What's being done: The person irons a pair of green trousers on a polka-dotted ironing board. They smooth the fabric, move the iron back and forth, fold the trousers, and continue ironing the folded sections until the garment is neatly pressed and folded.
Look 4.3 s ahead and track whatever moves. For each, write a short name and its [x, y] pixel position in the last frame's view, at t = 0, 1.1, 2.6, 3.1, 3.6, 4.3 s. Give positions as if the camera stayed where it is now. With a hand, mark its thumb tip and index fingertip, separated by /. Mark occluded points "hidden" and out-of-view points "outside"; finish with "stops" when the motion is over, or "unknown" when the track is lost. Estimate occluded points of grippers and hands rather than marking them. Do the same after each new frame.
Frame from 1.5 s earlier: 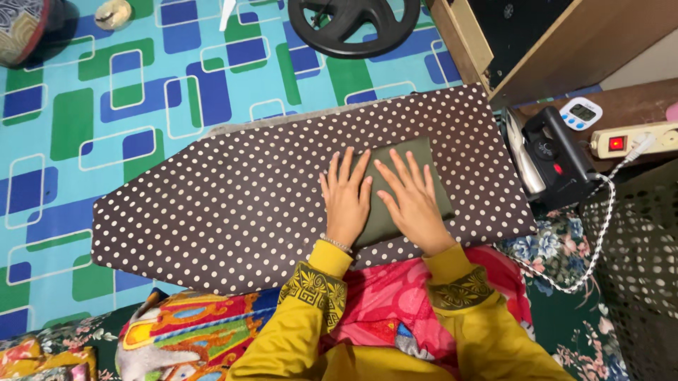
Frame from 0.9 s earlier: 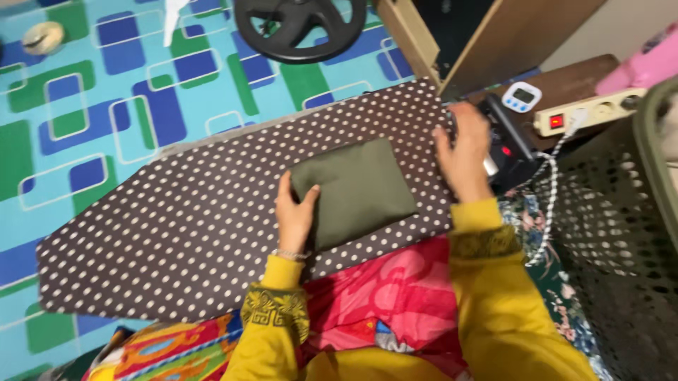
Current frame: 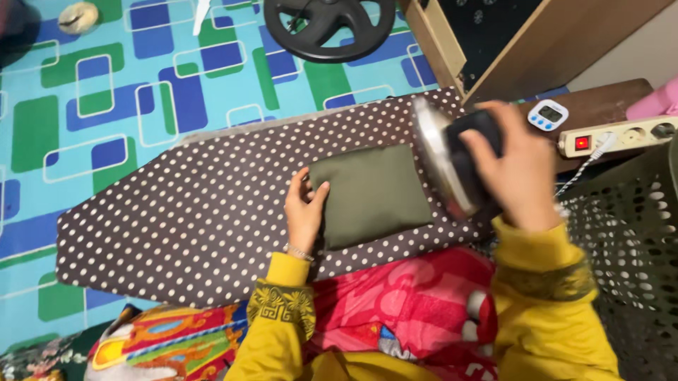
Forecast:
black electric iron: [461, 159] [385, 198] [337, 211] [336, 217] [354, 228] [380, 195]
left hand: [326, 186]/[310, 170] [326, 187]/[315, 184] [329, 232]/[319, 224] [327, 232]/[317, 229] [334, 213]/[317, 183] [336, 211]/[327, 180]
right hand: [468, 136]/[485, 113] [386, 171]/[403, 152] [332, 190]/[341, 170] [332, 200]/[341, 178] [359, 205]/[371, 183] [387, 163]/[403, 142]

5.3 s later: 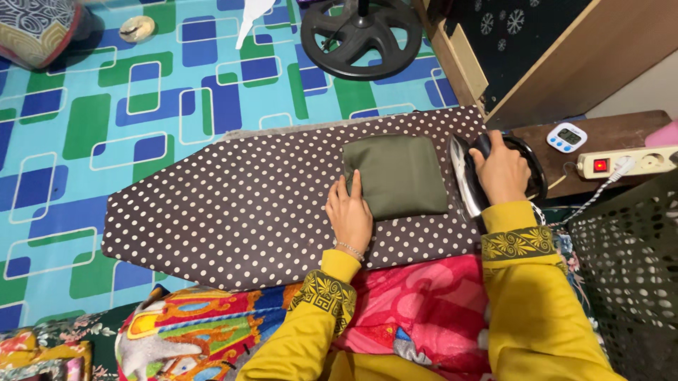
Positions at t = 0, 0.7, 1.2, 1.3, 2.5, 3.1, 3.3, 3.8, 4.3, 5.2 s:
folded green trousers: [395, 177] [398, 177] [398, 183] [396, 184] [369, 181] [379, 192] [381, 189] [375, 188] stops
black electric iron: [475, 178] [497, 180] [497, 180] [497, 180] [497, 180] [497, 180] [497, 180] [484, 173] [478, 171] [402, 178]
left hand: [360, 200]/[355, 171] [366, 170]/[348, 166] [357, 182]/[352, 180] [356, 186]/[349, 186] [322, 208]/[354, 196] [354, 191]/[334, 179] [349, 179]/[329, 158] [406, 193]/[409, 165] [403, 192]/[403, 162] [366, 180]/[358, 161]
right hand: [471, 152]/[490, 135] [411, 167]/[426, 143] [352, 240]/[367, 179] [351, 238]/[367, 182] [410, 181]/[397, 138] [407, 177]/[423, 161] [407, 167]/[420, 159] [471, 149]/[488, 122] [478, 145]/[487, 124] [409, 151]/[415, 132]

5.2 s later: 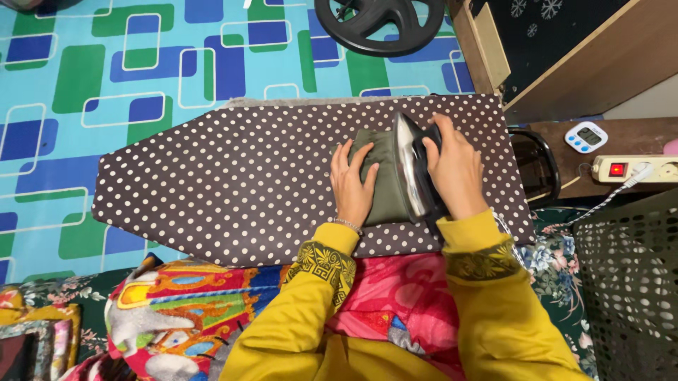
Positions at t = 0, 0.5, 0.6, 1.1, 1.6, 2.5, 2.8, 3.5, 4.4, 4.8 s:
black electric iron: [420, 169] [428, 170] [429, 175] [412, 180] [387, 174] [376, 202] [380, 199] [392, 162] [431, 173] [438, 173]
left hand: [376, 167]/[370, 147] [375, 167]/[368, 148] [375, 167]/[368, 148] [348, 161]/[340, 143] [349, 202]/[336, 192] [335, 195]/[320, 190] [303, 165]/[294, 157] [357, 203]/[333, 177] [396, 183]/[390, 150] [392, 183]/[386, 151]
right hand: [426, 141]/[435, 122] [433, 139]/[443, 119] [436, 145]/[446, 126] [418, 165]/[418, 146] [383, 167]/[375, 148] [371, 200]/[366, 178] [364, 209]/[354, 186] [387, 155]/[380, 134] [434, 145]/[444, 126] [441, 143]/[451, 125]

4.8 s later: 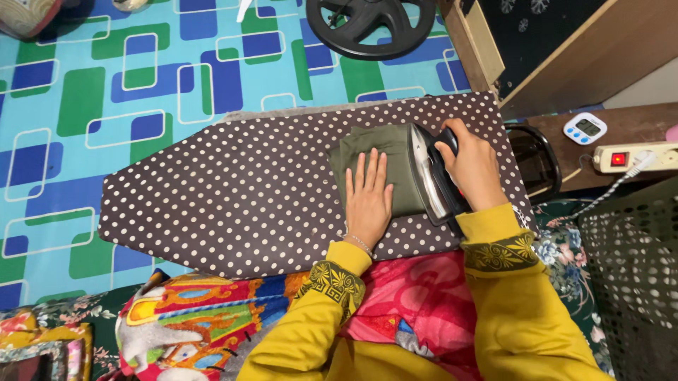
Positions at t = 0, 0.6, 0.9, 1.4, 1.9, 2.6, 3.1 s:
folded green trousers: [386, 170] [386, 170] [386, 170] [386, 170] [386, 170] [387, 178] [347, 186]
black electric iron: [435, 175] [492, 177] [547, 160] [537, 157] [549, 173] stops
left hand: [390, 186]/[383, 154] [388, 184]/[380, 152] [388, 184]/[380, 152] [386, 183]/[380, 151] [389, 184]/[383, 151] [364, 173]/[345, 170] [316, 181]/[300, 172]
right hand: [437, 144]/[445, 125] [495, 149]/[506, 128] [551, 133]/[563, 113] [545, 130]/[558, 114] [483, 137]/[504, 113] [409, 156]/[427, 157] [366, 159]/[383, 153]

